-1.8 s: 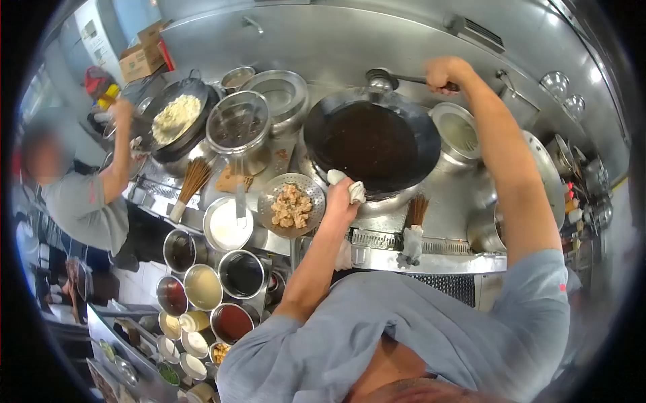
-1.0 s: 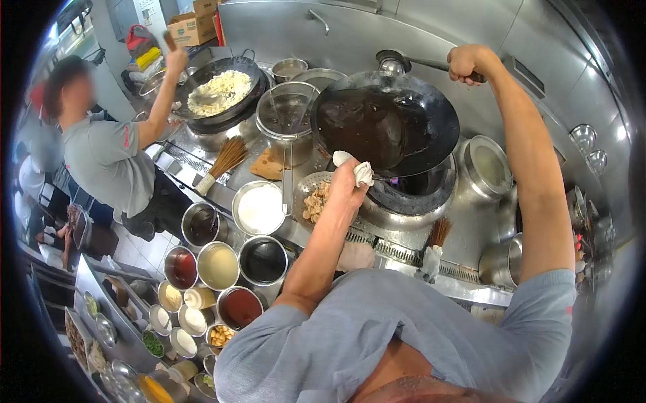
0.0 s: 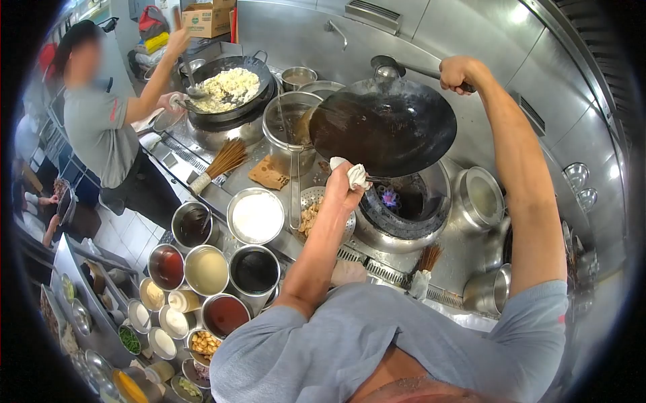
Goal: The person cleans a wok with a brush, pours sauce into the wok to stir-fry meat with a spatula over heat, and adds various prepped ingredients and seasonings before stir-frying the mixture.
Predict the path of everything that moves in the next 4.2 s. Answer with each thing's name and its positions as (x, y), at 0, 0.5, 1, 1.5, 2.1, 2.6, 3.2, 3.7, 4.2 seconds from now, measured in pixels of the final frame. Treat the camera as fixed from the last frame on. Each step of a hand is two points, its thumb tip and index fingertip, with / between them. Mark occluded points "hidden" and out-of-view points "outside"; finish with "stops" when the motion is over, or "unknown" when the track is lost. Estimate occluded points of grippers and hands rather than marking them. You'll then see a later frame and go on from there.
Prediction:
large black wok: (383, 127) (384, 124) (388, 121) (388, 117) (388, 107) (388, 98) (392, 102) (414, 192) (410, 182)
long-handled metal ladle: (414, 70) (415, 68) (419, 64) (415, 58) (408, 47) (400, 38) (502, 166) (528, 226) (537, 246)
white cloth: (351, 173) (352, 171) (353, 168) (352, 164) (351, 159) (349, 155) (359, 170) (385, 233) (388, 225)
left hand: (351, 166)/(358, 165) (351, 161)/(358, 162) (350, 159)/(357, 160) (348, 154)/(352, 157) (350, 151)/(353, 151) (347, 145)/(350, 146) (355, 160)/(362, 161) (389, 226)/(390, 225) (390, 215)/(393, 217)
right hand: (451, 85)/(448, 90) (452, 83)/(450, 87) (456, 82)/(454, 86) (454, 74)/(453, 78) (446, 67)/(449, 72) (435, 57)/(438, 65) (463, 74)/(464, 74) (508, 243)/(505, 248) (512, 235)/(512, 241)

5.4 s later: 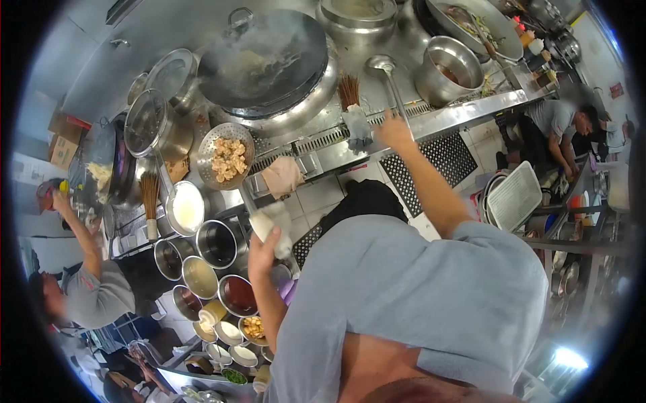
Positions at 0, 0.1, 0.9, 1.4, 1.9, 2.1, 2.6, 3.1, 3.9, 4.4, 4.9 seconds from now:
white cloth: (268, 232) (266, 216) (260, 226) (289, 249) (281, 158) (271, 107) (268, 106) (269, 102) (269, 106) stops
bamboo wok brush with wrapped handle: (353, 111) (351, 106) (289, 59) (288, 37) (270, 67) (261, 56) (268, 40) (264, 41) (259, 82) (293, 56) (251, 80)
left hand: (275, 228)/(270, 219) (273, 214)/(269, 205) (264, 220)/(263, 215) (277, 242)/(280, 235) (262, 158)/(279, 153) (255, 101)/(269, 111) (275, 104)/(268, 105) (269, 97)/(267, 97) (270, 100)/(266, 105) (265, 103)/(261, 109) (266, 103)/(260, 110)
right hand: (377, 129)/(390, 110) (347, 124)/(363, 108) (306, 55)/(303, 44) (285, 44)/(289, 38) (278, 62)/(277, 57) (266, 57)/(265, 54) (280, 47)/(281, 44) (280, 42)/(279, 41) (271, 72)/(265, 69) (297, 39)/(293, 38) (263, 67)/(260, 68)

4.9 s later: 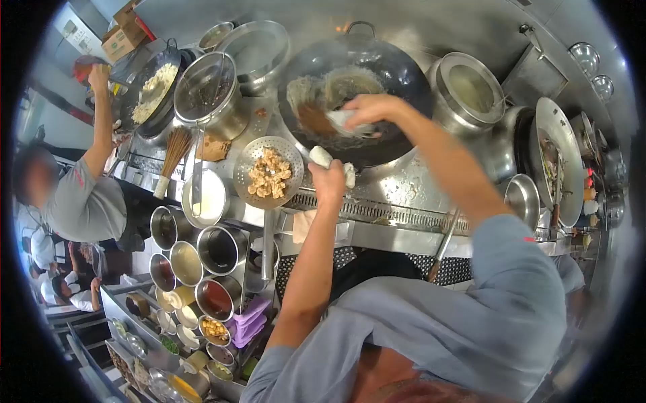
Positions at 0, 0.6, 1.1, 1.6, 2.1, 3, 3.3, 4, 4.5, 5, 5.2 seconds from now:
large black wok: (354, 104) (354, 101) (354, 102) (355, 101) (349, 105) (370, 75) (374, 78) (352, 101) (353, 102) (352, 99) (356, 97)
white cloth: (332, 164) (334, 162) (332, 164) (334, 164) (310, 169) (350, 88) (358, 122) (325, 161) (326, 162) (333, 166) (333, 169)
bamboo wok brush with wrapped handle: (333, 121) (386, 87) (380, 78) (385, 77) (434, 110) (391, 171) (360, 104) (325, 120) (339, 116) (463, 115) (417, 200)
left hand: (335, 162)/(325, 160) (337, 161)/(328, 160) (338, 161)/(328, 159) (339, 159)/(329, 156) (314, 167)/(304, 160) (354, 110)/(338, 80) (360, 147)/(347, 115) (327, 161)/(311, 160) (331, 159)/(316, 157) (340, 163)/(332, 160) (336, 161)/(340, 166)
right hand: (355, 127)/(350, 119) (398, 98)/(395, 88) (394, 95)/(397, 91) (396, 94)/(398, 89) (458, 142)/(457, 128) (414, 224)/(424, 190) (376, 165)/(379, 131) (350, 140)/(347, 126) (357, 132)/(356, 115) (453, 156)/(473, 137) (415, 226)/(432, 208)

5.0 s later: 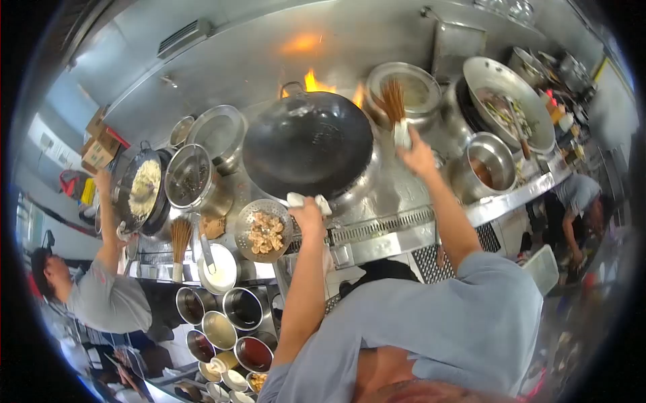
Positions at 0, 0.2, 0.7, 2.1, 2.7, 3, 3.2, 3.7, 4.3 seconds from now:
long-handled metal ladle: (440, 224) (440, 224) (456, 222) (417, 222) (340, 232) (338, 314) (337, 347) (381, 249) (376, 157)
white cloth: (308, 203) (306, 203) (327, 309) (369, 388) outside outside outside (320, 298) (274, 153)
bamboo wok brush with wrapped handle: (397, 116) (395, 203) (397, 208) stops
steel bowl for red meat: hidden hidden hidden outside outside outside outside (295, 290) (300, 121)
left hand: (311, 197)/(306, 199) (306, 197)/(312, 200) (326, 311)/(331, 302) (359, 398)/(356, 394) outside outside outside (302, 298)/(291, 297) (278, 148)/(268, 142)
right hand: (398, 151)/(409, 129) (399, 224)/(407, 203) (439, 234)/(443, 226) (423, 188)/(420, 188) (337, 205)/(332, 208) (347, 258)/(337, 263) (356, 285)/(344, 291) (402, 260)/(395, 251) (397, 196)/(393, 184)

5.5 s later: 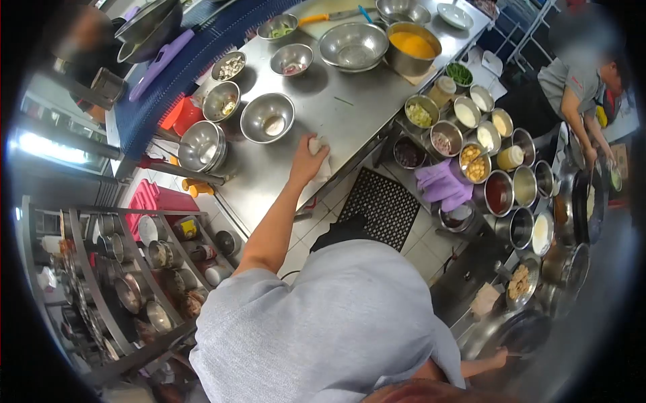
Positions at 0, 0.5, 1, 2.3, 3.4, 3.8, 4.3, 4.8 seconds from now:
long-handled metal ladle: (517, 355) (492, 356) (492, 356) hidden hidden hidden hidden hidden
plastic tub of red sauce: hidden hidden hidden (272, 31) (283, 30) (273, 42) (257, 63) (235, 94)
left hand: (325, 149)/(313, 138) (330, 176)/(317, 159) (342, 280)/(335, 275) (245, 73)/(247, 77) (263, 40)/(259, 27) (262, 7)/outside (233, 36)/(225, 25) (216, 119)/(206, 118)
right hand: (518, 348)/(516, 341) (431, 318)/(428, 321) (405, 310)/(412, 314) (353, 118)/(351, 122) (351, 115)/(352, 117) (344, 76)/(345, 80) (317, 23)/(318, 22) (317, 16)/(318, 14)

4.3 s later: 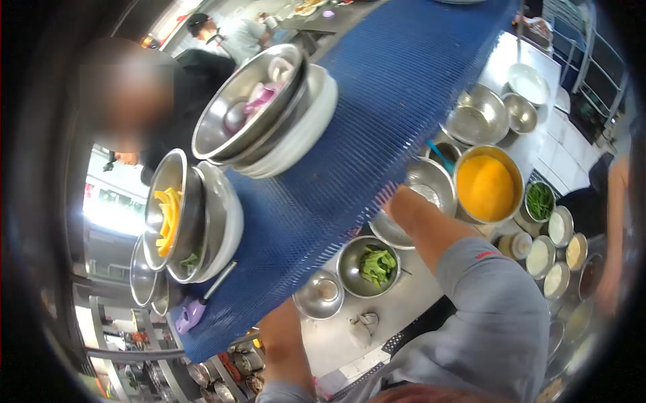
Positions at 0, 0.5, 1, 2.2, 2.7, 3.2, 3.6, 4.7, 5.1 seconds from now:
plastic tub of red sauce: (291, 268) (274, 319) (287, 377) (292, 367) (291, 367) (288, 362) (287, 361) (278, 371) outside
round orange lid: hidden hidden (303, 339) (300, 336) (304, 330) (298, 333) (294, 334) (337, 347) (337, 347)
left hand: (257, 228)/(244, 212) (262, 334)/(252, 323) (287, 380)/(278, 366) (270, 352)/(272, 342) (275, 363)/(278, 348) (272, 361)/(283, 345) (270, 360)/(282, 345) (265, 362)/(265, 352) outside
right hand: (360, 185)/(362, 179) (358, 172)/(360, 165) (304, 341)/(304, 332) (294, 342)/(297, 332) (281, 331)/(290, 325) (265, 330)/(276, 325) (255, 330)/(267, 325) (390, 400)/(396, 397) unknown

